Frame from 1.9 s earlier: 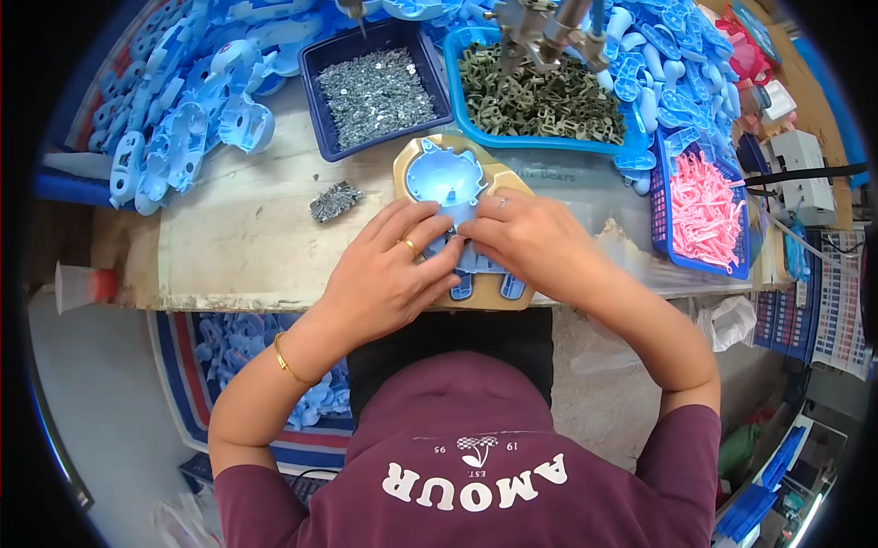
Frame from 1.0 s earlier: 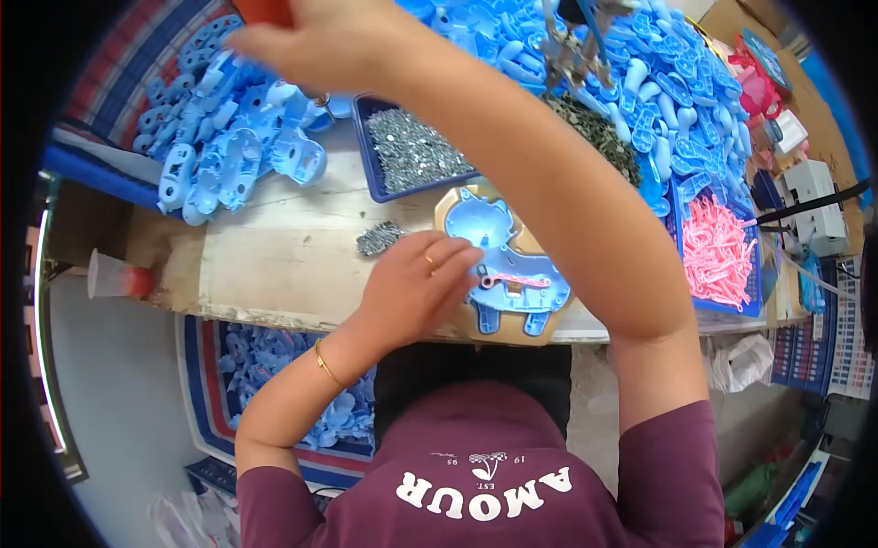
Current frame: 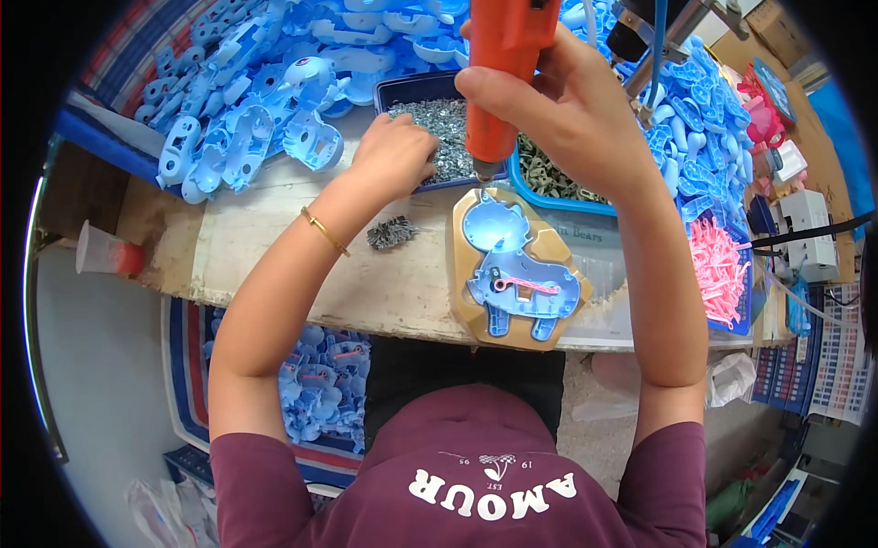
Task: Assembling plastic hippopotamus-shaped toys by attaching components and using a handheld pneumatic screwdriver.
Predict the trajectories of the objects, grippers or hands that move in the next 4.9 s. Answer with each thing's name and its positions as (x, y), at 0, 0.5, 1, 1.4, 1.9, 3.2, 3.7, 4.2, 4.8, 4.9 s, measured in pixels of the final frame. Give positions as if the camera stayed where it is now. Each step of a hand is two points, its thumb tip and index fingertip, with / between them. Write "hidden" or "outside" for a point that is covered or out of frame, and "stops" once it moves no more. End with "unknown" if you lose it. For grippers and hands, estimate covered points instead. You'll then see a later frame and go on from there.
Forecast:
blue hippo body shell: (510, 266) (510, 266) (537, 285) (522, 262) (524, 264) (511, 262) (510, 264) (526, 275) (512, 267) (508, 267)
pink plastic lever: (527, 285) (527, 285) (527, 285) (527, 285) (527, 285) (527, 285) (527, 285) (527, 285) (527, 285) (550, 293)
orange electric screwdriver: (503, 62) (575, 83) (648, 133) (656, 184) (661, 187) outside stops
black and silver pneumatic screwdriver: (652, 30) (652, 30) (652, 30) (652, 30) hidden (597, 66) (645, 201) (581, 214) (693, 115) (682, 96)
left hand: (432, 172)/(419, 163) (502, 236)/(489, 222) (538, 290)/(529, 268) (533, 314)/(533, 289) (535, 311)/(531, 291) (515, 327)/(532, 311) (504, 330)/(518, 304) (494, 332)/(511, 298) (494, 318)/(504, 298) (489, 315)/(494, 301)
right hand: (451, 75)/(469, 52) (511, 104)/(497, 82) (551, 193)/(541, 141) (580, 217)/(582, 191) (582, 223)/(587, 199) unknown

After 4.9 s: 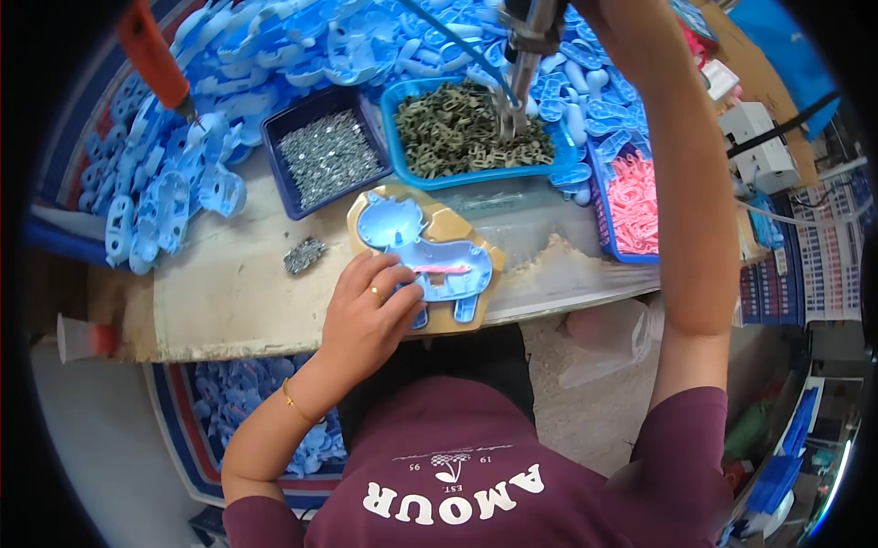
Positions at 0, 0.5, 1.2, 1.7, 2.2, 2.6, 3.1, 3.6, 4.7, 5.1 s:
blue hippo body shell: (424, 255) (258, 405) hidden hidden hidden hidden hidden hidden hidden hidden
black and silver pneumatic screwdriver: (535, 30) outside stops
blue hippo leg piece: hidden (561, 99) (474, 244) (454, 276) (468, 279) (468, 282) (468, 282) (469, 272) (469, 303) (469, 303)
blue hippo leg piece: hidden hidden hidden hidden hidden hidden (632, 59) (581, 82) (415, 294) hidden
blue hippo body shell: hidden hidden hidden hidden hidden hidden hidden (226, 176) (224, 199) (362, 226)
left hand: (415, 306)/(414, 291) (253, 441)/(237, 392) (449, 291)/(469, 264) (431, 313)/(443, 292) (443, 314)/(456, 286) (444, 317)/(457, 288) (443, 318)/(455, 290) (471, 321)/(477, 290) (253, 216)/(240, 206) (412, 305)/(405, 269)
right hand: outside (551, 105)/(561, 83) (519, 186)/(500, 176) (638, 78)/(644, 66) (625, 59)/(628, 48) (608, 46)/(609, 33) (617, 61)/(628, 48) (596, 94)/(591, 69) (433, 264)/(419, 250) (435, 233)/(420, 216)

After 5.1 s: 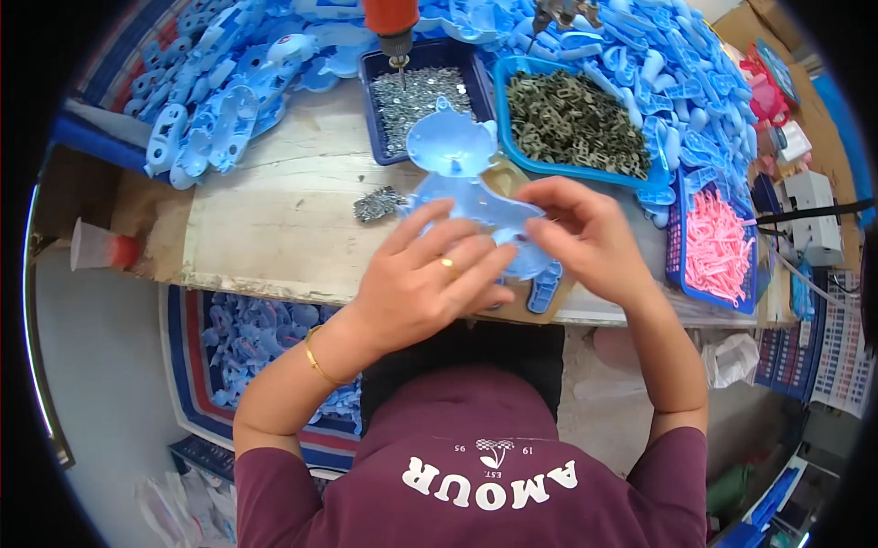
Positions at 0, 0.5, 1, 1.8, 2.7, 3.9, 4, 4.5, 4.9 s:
blue hippo body shell: (466, 195) (518, 241) (532, 241) (533, 242) (521, 248) stops
pink plastic lever: hidden hidden hidden hidden hidden (547, 238) (542, 242) (531, 245) (524, 255)
small olive-green plastic clip: hidden hidden hidden (586, 115) (547, 257) (529, 223) (527, 226) (524, 236) hidden
left hand: (487, 288)/(494, 250) (508, 298)/(518, 213) (515, 290)/(530, 227) (514, 291)/(526, 232) (542, 266)/(549, 249) (527, 213)/(526, 225) (526, 213)/(526, 227) (523, 225)/(518, 237) (496, 209)/(499, 205)
right hand: (529, 220)/(514, 198) (563, 254)/(561, 227) (558, 296)/(559, 236) (590, 129)/(587, 107) (655, 224)/(654, 200) (556, 251)/(546, 195) (549, 253)/(541, 193) (540, 255)/(540, 230) (533, 262)/(534, 248)

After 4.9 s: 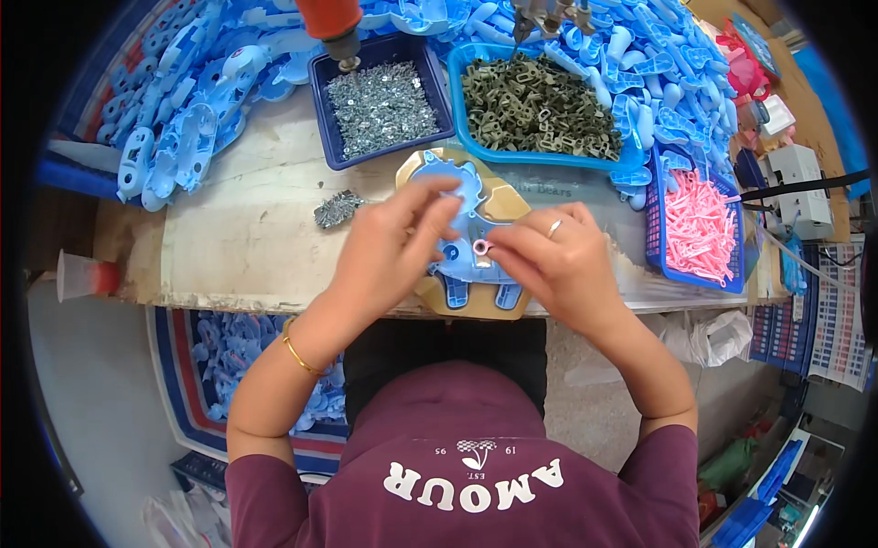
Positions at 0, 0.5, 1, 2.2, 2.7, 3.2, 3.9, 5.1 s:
orange electric screwdriver: (331, 19) (331, 19) (331, 19) (406, 11) (459, 17) (502, 32) (618, 73) (622, 127)
blue hippo body shell: (465, 238) (465, 238) (466, 228) (452, 229) (452, 229) (452, 229) (487, 238) (489, 229)
pink plastic lever: (487, 248) (455, 254) (483, 250) stops
left hand: (451, 203)/(457, 198) (435, 253)/(438, 236) (447, 298)/(453, 263) (398, 133)/(384, 125) (400, 135)/(395, 125) (443, 192)/(435, 181) (491, 255)/(484, 225) (494, 280)/(500, 253)
right hand: (497, 254)/(496, 241) (469, 256)/(473, 251) (511, 258)/(511, 245) (310, 28)/outside (382, 50)/(401, 3) (404, 93)/(399, 35) (470, 165)/(466, 94) (528, 174)/(539, 145)

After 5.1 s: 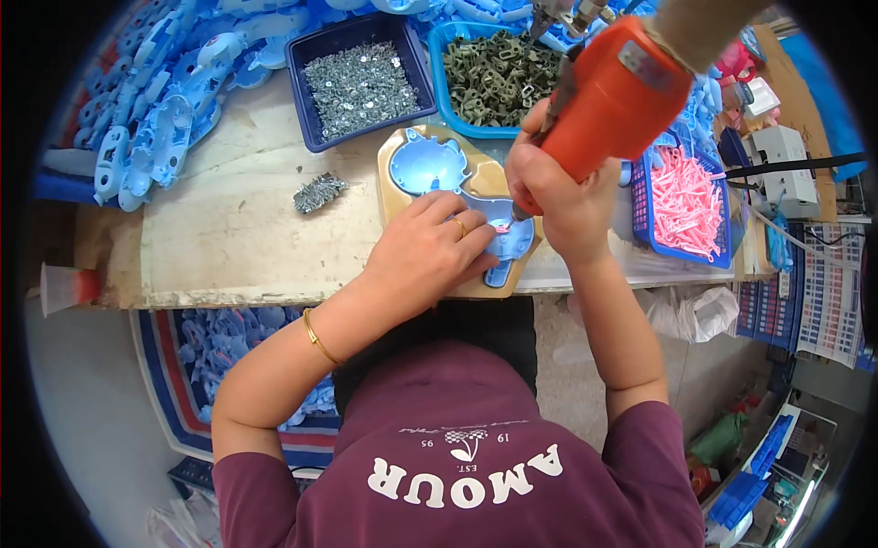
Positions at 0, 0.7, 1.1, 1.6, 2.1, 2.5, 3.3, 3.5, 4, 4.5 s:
orange electric screwdriver: (610, 103) (240, 28) stops
black and silver pneumatic screwdriver: (569, 16) outside (562, 73) (538, 114) (586, 88) (609, 54) (545, 79) (546, 80) (550, 85) (521, 106)
blue hippo body shell: (475, 207) (455, 207) (456, 211) (471, 217) (462, 215) (469, 210) (455, 210) stops
left hand: (481, 260)/(486, 232) (441, 275)/(455, 246) (441, 278)/(455, 239) (444, 277)/(454, 243) (434, 231)/(436, 208) (471, 247)/(461, 231) (462, 291)/(461, 284) (466, 286)/(465, 280) (480, 287)/(474, 267) (480, 284)/(474, 276)

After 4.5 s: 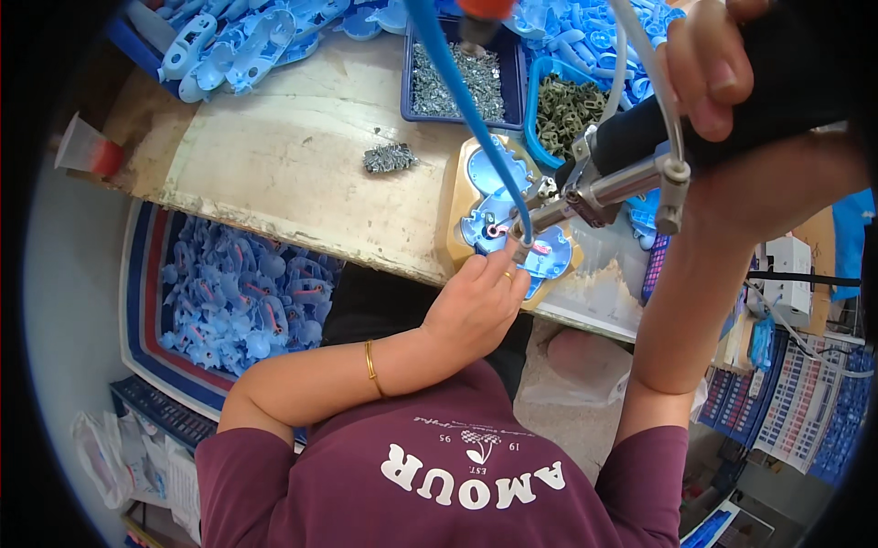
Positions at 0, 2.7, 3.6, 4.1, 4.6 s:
black and silver pneumatic screwdriver: (638, 151) (584, 40) stops
blue hippo leg piece: hidden hidden (675, 149) (542, 235) (480, 253)
left hand: (504, 292)/(502, 283) (473, 264)/(483, 245) (464, 288)/(501, 232) (525, 259)/(558, 240) (466, 287)/(483, 265)

